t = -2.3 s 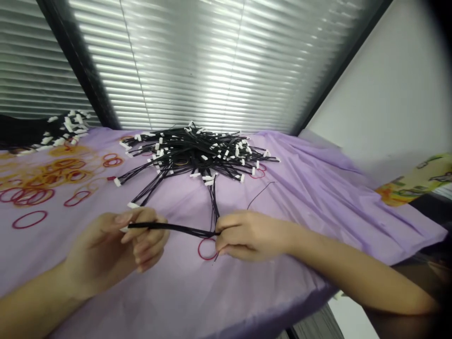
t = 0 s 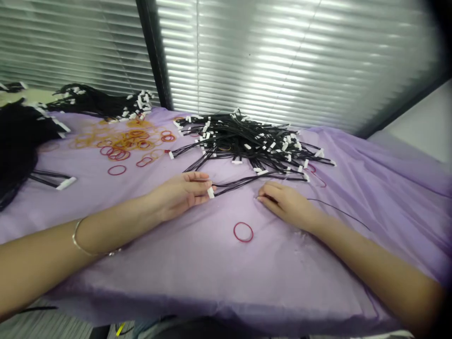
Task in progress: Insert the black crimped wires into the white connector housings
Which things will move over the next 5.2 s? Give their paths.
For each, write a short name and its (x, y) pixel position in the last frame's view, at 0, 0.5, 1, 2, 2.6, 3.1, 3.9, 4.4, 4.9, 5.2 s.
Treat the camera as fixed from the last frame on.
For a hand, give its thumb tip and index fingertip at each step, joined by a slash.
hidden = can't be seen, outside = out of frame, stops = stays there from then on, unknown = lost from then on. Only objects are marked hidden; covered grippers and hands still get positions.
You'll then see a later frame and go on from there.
black wire harness with white connectors: (260, 177) (259, 176) (261, 179) (268, 188) (268, 187) (270, 186) (273, 186) (272, 187) (268, 187) (267, 188)
single black crimped wire: (316, 201) (319, 198) (319, 207) (288, 213) (285, 212) (285, 212) (285, 211) (284, 210) stops
left hand: (213, 187)/(208, 179) (210, 175)/(206, 166) (218, 188)/(217, 179) (219, 208)/(223, 197) (219, 210)/(222, 199) (218, 210)/(222, 200) (219, 208)/(224, 199) (221, 210)/(218, 196) stops
right hand: (260, 198)/(261, 201) (264, 196)/(259, 195) (262, 198)/(259, 201) (233, 208)/(235, 213) (232, 211)/(234, 215) (230, 210)/(232, 214) (229, 210)/(231, 212) (229, 207)/(231, 210) (228, 207)/(231, 212) (229, 209)/(231, 215)

